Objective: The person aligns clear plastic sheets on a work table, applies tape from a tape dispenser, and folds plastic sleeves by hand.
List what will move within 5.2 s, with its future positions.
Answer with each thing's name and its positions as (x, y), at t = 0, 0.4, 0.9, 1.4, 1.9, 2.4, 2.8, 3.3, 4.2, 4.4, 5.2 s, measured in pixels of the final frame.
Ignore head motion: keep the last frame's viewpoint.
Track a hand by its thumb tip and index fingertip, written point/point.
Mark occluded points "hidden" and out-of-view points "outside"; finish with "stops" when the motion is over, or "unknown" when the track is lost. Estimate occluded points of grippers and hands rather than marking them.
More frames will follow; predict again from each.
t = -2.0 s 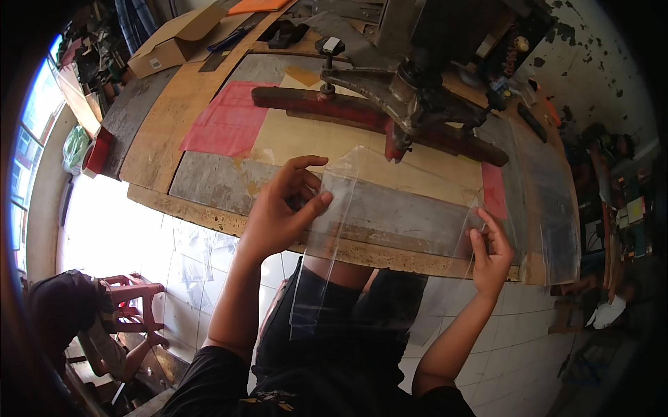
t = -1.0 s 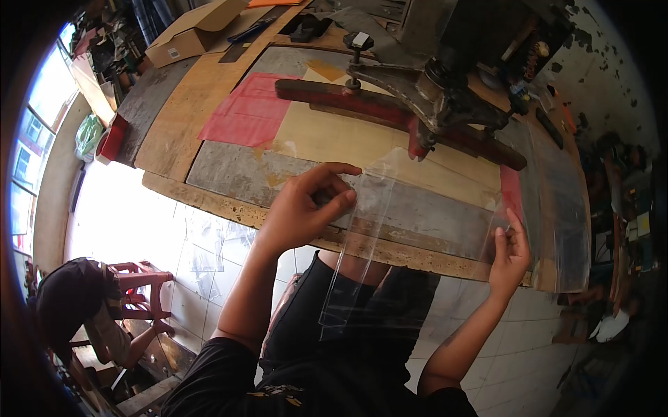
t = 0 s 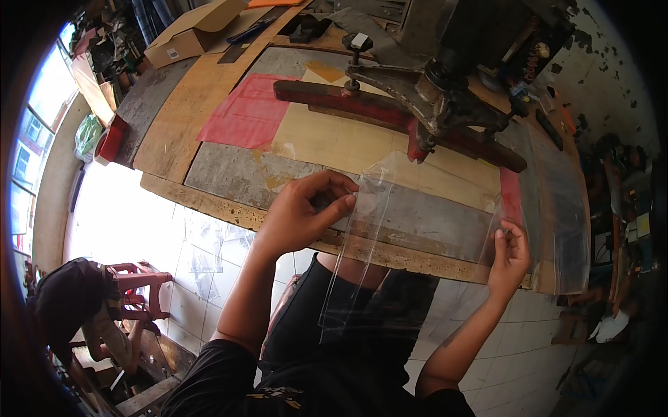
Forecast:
left hand: (352, 201)/(350, 193) (353, 201)/(355, 181) (357, 205)/(361, 173) (355, 205)/(360, 173) (352, 205)/(356, 166) (354, 205)/(359, 173) stops

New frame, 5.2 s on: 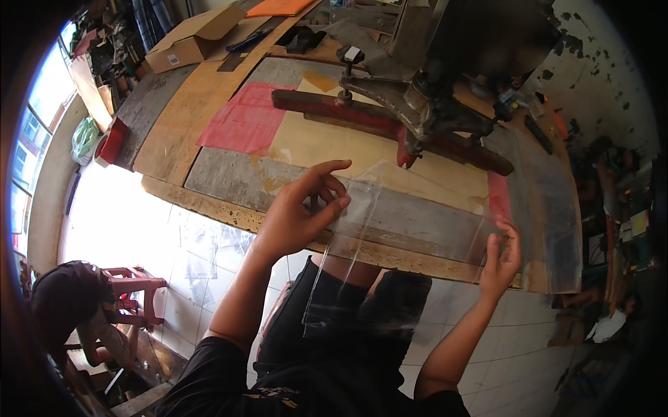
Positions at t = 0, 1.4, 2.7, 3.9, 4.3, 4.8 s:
clear plastic sleeve: (402, 262) (438, 295) (385, 258) (383, 267) stops
left hand: (345, 204)/(347, 165) (332, 284)/(341, 262) (326, 188)/(327, 173) stops
right hand: (492, 234)/(497, 224) (561, 217)/(557, 216) (481, 223)/(478, 225) (481, 222)/(478, 224) stops

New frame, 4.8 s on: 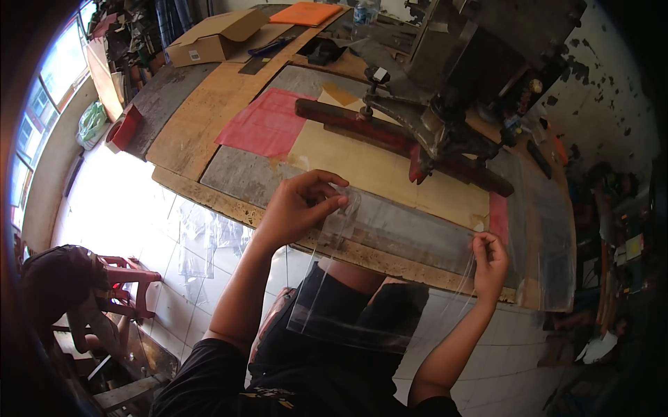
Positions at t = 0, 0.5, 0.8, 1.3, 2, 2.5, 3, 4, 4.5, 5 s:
clear plastic sleeve: (388, 272) (387, 274) (385, 272) (374, 326) (398, 330) (392, 332) (412, 283) (389, 278) stops
left hand: (343, 200)/(342, 186) (344, 201)/(340, 185) (342, 202)/(337, 182) (388, 273)/(393, 218) (405, 304)/(419, 260) (392, 313)/(403, 271) (351, 232)/(351, 219) (354, 218)/(354, 211) (353, 212)/(354, 208) (344, 199)/(357, 207)
right hand: (477, 238)/(475, 237) (476, 238)/(475, 236) (466, 242)/(475, 235) (397, 274)/(407, 249) (446, 275)/(450, 270) (417, 297)/(424, 287) (526, 235)/(523, 231) (469, 237)/(469, 237) stops

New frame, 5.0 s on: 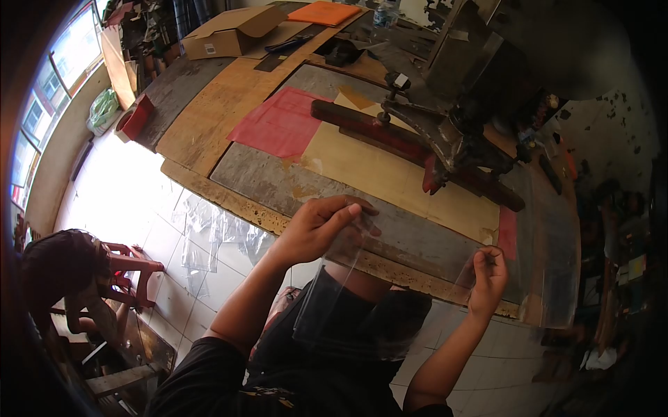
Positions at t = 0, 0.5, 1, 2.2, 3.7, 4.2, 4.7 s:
left hand: (357, 207)/(369, 215) (354, 204)/(369, 211) (350, 205)/(369, 213) (363, 220)/(367, 217) (353, 201)/(350, 176) (353, 203)/(351, 179) (353, 203)/(356, 183)
right hand: (479, 251)/(479, 252) (479, 252)/(479, 253) (480, 254)/(479, 253) (478, 256)/(479, 256) (487, 253)/(485, 248) (486, 250)/(484, 245) (496, 250)/(492, 245)

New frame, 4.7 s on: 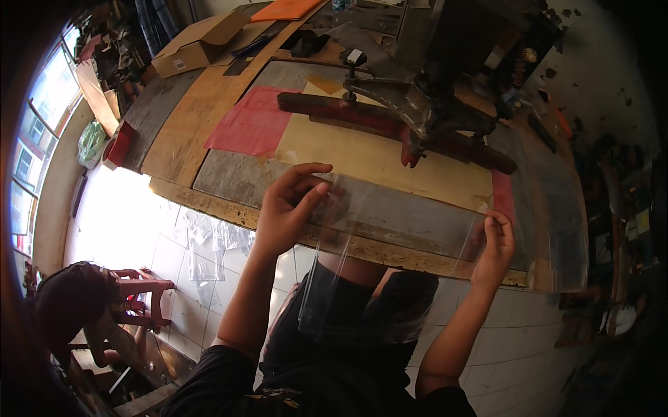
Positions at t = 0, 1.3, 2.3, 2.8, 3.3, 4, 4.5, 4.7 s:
clear plastic sleeve: (395, 263) (395, 263) (390, 263) (262, 263) (227, 235) stops
left hand: (325, 188)/(327, 167) (331, 192)/(333, 174) (337, 200)/(334, 197) (168, 240)/(175, 235) (180, 279)/(182, 278) (274, 278)/(273, 271) (268, 317)/(268, 319) (263, 300)/(260, 297)
right hand: (490, 217)/(486, 212) (490, 218)/(487, 213) (490, 219)/(487, 214) (492, 219)/(483, 209) (487, 217)/(482, 209) (485, 217)/(479, 210) (487, 234)/(478, 231) (511, 390)/(484, 381)

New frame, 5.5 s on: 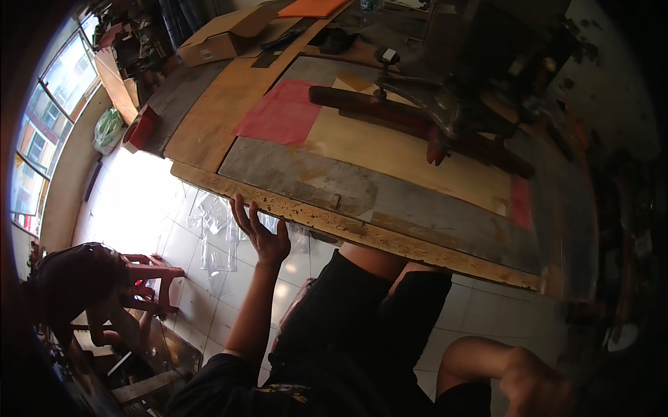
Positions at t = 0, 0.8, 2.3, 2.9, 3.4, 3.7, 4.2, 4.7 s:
right hand: outside outside outside outside (545, 386)/(527, 370) (573, 230)/(586, 221) (565, 260)/(579, 249) (575, 259)/(578, 253)

